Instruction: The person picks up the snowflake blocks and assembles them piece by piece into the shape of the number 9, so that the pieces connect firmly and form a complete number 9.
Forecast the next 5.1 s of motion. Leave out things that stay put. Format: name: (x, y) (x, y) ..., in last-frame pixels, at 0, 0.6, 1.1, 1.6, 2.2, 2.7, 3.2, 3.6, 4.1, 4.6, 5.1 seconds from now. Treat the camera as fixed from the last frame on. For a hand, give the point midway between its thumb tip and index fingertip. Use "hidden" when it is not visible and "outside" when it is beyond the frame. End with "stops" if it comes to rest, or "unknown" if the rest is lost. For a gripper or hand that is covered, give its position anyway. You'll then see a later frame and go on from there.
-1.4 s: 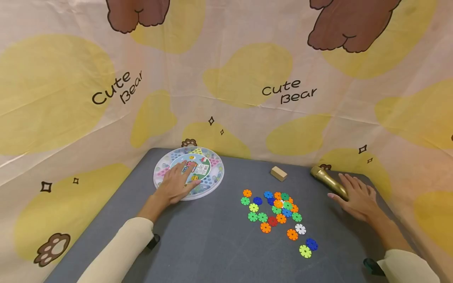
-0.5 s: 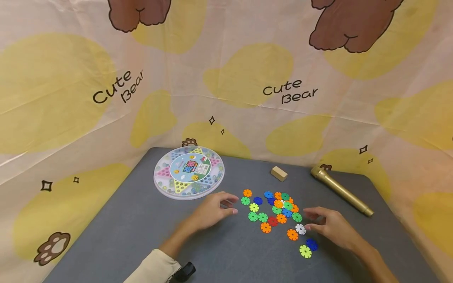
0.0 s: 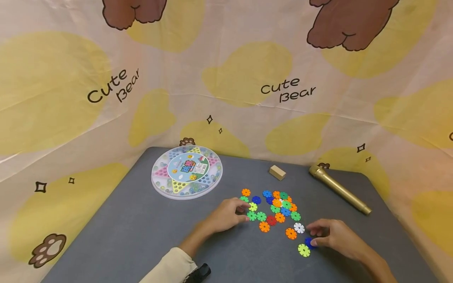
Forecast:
green snowflake block: (252, 216) (251, 217) (251, 224) (250, 221) (254, 214) (254, 210) (255, 211) (255, 210) (253, 209) (249, 206) (247, 206)
dark blue snowflake block: (309, 243) (310, 242) (312, 243) (302, 228) (275, 210) (264, 208) (263, 209) (262, 209) (261, 210) (258, 208) (257, 208)
left hand: (248, 214) (251, 219) (250, 224) (249, 222) (254, 213) (252, 208) (254, 208) (254, 208) (258, 212) (255, 210) (254, 210)
right hand: (306, 238) (308, 245) (310, 245) (299, 231) (273, 213) (262, 210) (260, 211) (259, 211) (260, 212) (274, 207) (291, 208)

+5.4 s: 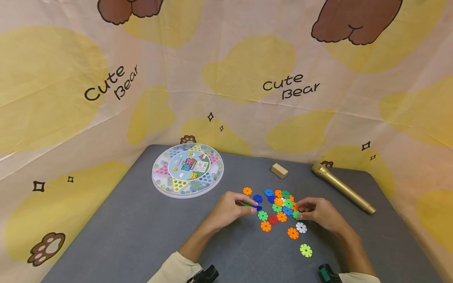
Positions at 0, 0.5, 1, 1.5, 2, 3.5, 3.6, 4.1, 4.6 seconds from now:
green snowflake block: (248, 206) (245, 205) (247, 210) (250, 216) (251, 219) (252, 224) (252, 224) (253, 223) (251, 228)
dark blue snowflake block: (258, 208) (255, 207) (255, 204) (257, 207) (258, 210) (260, 217) (260, 216) (259, 214) (257, 222)
green snowflake block: (297, 215) (297, 215) (298, 211) (279, 209) (270, 210) (266, 216) (266, 216) (265, 212) (264, 217)
left hand: (255, 210) (253, 209) (253, 206) (254, 210) (255, 213) (259, 220) (259, 220) (259, 216) (261, 214)
right hand: (294, 213) (294, 217) (296, 211) (278, 207) (269, 207) (264, 212) (263, 212) (265, 209) (262, 214)

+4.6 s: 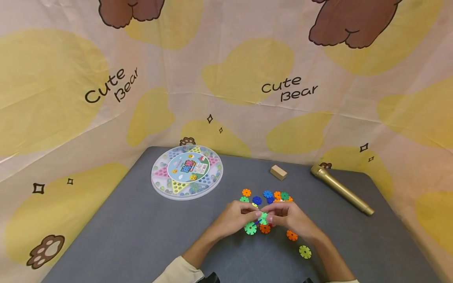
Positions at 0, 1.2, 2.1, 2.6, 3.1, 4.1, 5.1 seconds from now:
white snowflake block: (300, 229) (300, 229) (300, 229) (300, 224) (283, 212) (271, 213) (266, 216)
right hand: (261, 215) (286, 216) (298, 231) (297, 227) (281, 215) (268, 216) (263, 219)

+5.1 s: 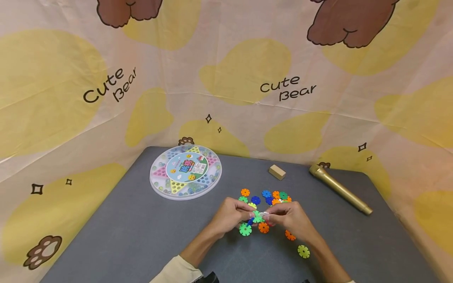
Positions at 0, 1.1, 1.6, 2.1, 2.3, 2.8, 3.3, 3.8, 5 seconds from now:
green snowflake block: (245, 229) (247, 238) (246, 237) (246, 237) (245, 237) (243, 236) (241, 234) (240, 234) (238, 232)
white snowflake block: (265, 215) (261, 217) (257, 214) stops
yellow-green snowflake block: (304, 252) (304, 252) (304, 252) (304, 252) (304, 251) (302, 246) (283, 227) (270, 212) (262, 214)
right hand: (261, 218) (262, 220) (287, 231) (299, 248) (300, 252) (298, 249) (280, 227) (268, 213) (259, 212)

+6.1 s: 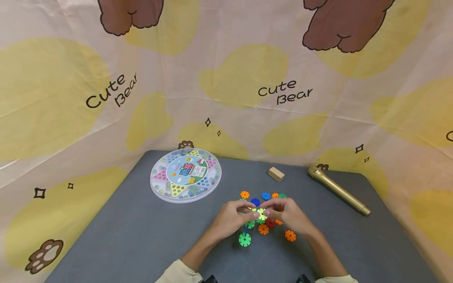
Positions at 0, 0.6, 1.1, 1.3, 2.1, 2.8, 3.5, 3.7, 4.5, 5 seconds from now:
green snowflake block: (245, 240) (247, 251) (248, 248) (248, 249) (249, 247) (250, 248) (248, 248) (247, 249) (251, 246) (251, 246)
dark blue snowflake block: (247, 231) (248, 241) (247, 238) stops
orange snowflake block: (290, 236) (290, 236) (290, 236) (290, 236) (290, 236) (291, 234) (279, 216) (273, 213) (266, 212) (263, 210)
right hand: (259, 212) (257, 217) (266, 217) (273, 218) (285, 233) (289, 237) (276, 218) (270, 215) (262, 215) (260, 213)

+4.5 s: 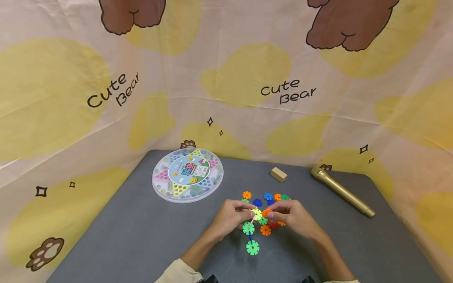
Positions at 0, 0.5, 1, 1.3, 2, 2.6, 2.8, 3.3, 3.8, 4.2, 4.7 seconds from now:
green snowflake block: (253, 248) (252, 248) (250, 249) (248, 250) (247, 251) (257, 243) (258, 242) (249, 242) (243, 247) (245, 250) (247, 251)
dark blue snowflake block: (251, 237) (250, 239) (247, 239) (247, 241) (247, 241) (252, 235) (252, 234) (245, 234) (241, 238) (243, 240) (244, 242)
white snowflake block: (253, 220) (252, 220) (250, 222) (250, 223) (250, 223) (249, 218) (248, 218) (246, 221) (243, 224) stops
yellow-green snowflake block: (257, 214) (256, 214) (255, 215) (255, 216) (256, 217) (251, 211) (251, 211) (246, 209) hidden hidden hidden
orange snowflake block: (268, 213) (265, 211) (263, 213) (262, 214) (262, 215) (256, 206) (256, 205) (254, 208) (254, 211) stops
orange snowflake block: (281, 223) (281, 223) (281, 223) (281, 223) (281, 223) (281, 223) (281, 223) (281, 223) (281, 222) (280, 222) (271, 215)
right hand: (264, 216) (262, 215) (261, 216) (261, 217) (259, 217) (270, 213) (273, 214) (276, 220) (277, 225) (278, 223) (269, 214)

